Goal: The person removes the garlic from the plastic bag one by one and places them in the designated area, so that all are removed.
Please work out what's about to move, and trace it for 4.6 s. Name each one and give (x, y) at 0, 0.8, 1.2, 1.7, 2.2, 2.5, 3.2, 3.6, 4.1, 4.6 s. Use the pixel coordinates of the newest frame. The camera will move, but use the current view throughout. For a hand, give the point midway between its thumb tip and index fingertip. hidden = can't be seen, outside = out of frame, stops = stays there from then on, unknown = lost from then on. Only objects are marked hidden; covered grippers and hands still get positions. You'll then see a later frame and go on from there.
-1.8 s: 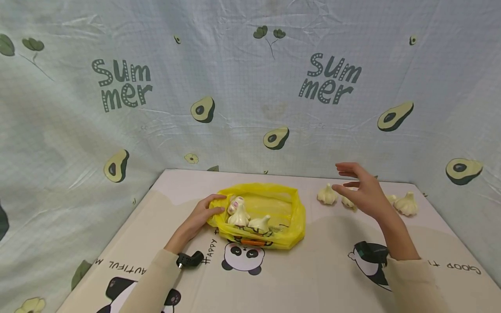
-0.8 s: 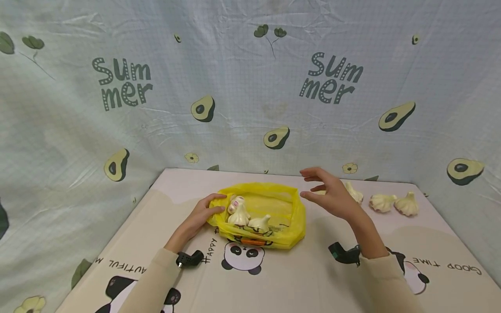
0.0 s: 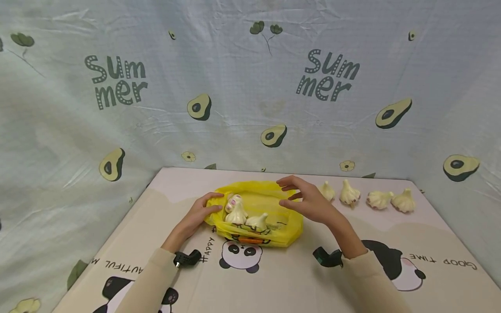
white garlic bulb: (256, 223) (256, 223) (256, 223) (256, 222) (256, 220) (256, 219) (255, 215) (257, 212) (258, 208) (264, 202)
right hand: (274, 193) (265, 205) (261, 214) (259, 217) (254, 211) (250, 213) (245, 209) (246, 208) (248, 207) (255, 202)

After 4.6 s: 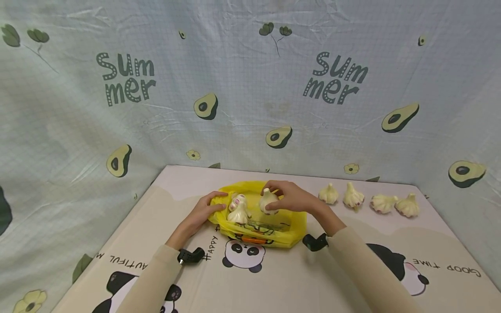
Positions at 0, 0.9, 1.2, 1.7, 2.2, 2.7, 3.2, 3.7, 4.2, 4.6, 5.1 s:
white garlic bulb: (268, 203) (286, 200) (295, 201) (305, 203) (310, 204) (314, 203) (318, 203) (321, 203) (323, 203) (325, 204) (329, 205)
right hand: (260, 202) (279, 198) (286, 200) (297, 202) (303, 203) (306, 201) (310, 201) (314, 201) (316, 202) (318, 203) (321, 203)

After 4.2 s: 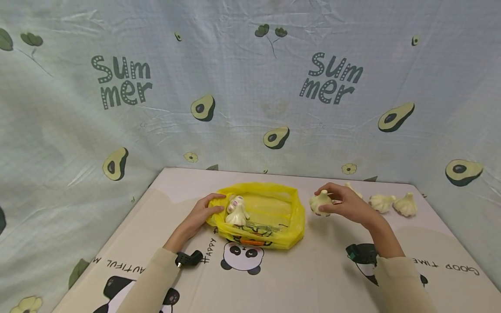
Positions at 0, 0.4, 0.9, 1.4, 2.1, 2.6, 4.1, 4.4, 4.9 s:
white garlic bulb: (321, 203) (323, 204) (326, 205) (330, 206) (332, 210) (331, 212) (331, 214) stops
right hand: (313, 202) (315, 203) (319, 204) (323, 205) (325, 209) stops

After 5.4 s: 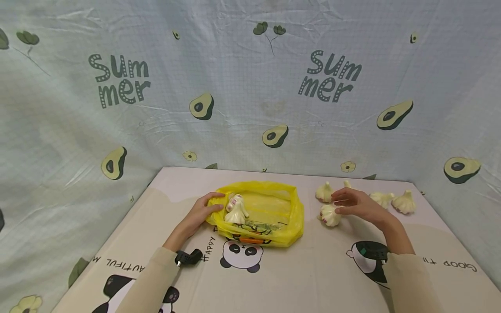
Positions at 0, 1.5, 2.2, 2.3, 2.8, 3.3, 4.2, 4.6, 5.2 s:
white garlic bulb with purple streaks: (235, 202) (235, 202) (235, 202) (235, 202) (235, 202) (238, 202) (250, 201) (258, 200) (263, 206)
right hand: (330, 204) (278, 195) (251, 198) (248, 198) (240, 200) (239, 204) (250, 201) (253, 199) (258, 206)

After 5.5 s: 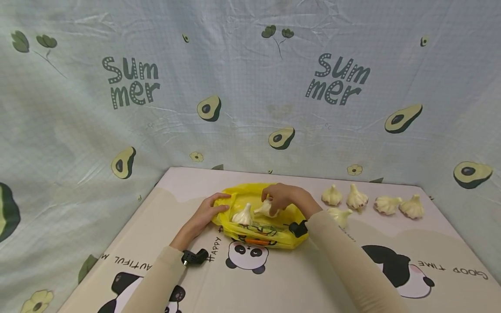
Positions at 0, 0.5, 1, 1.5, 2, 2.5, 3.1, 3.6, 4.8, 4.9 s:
white garlic bulb with purple streaks: (268, 208) (269, 202) (276, 198) (287, 199) (301, 199) (316, 202) (334, 203) (345, 200) (368, 202) (369, 202)
right hand: (263, 209) (264, 203) (271, 200) (282, 200) (294, 199) (308, 202) (326, 202) (339, 197) (365, 199) (365, 199)

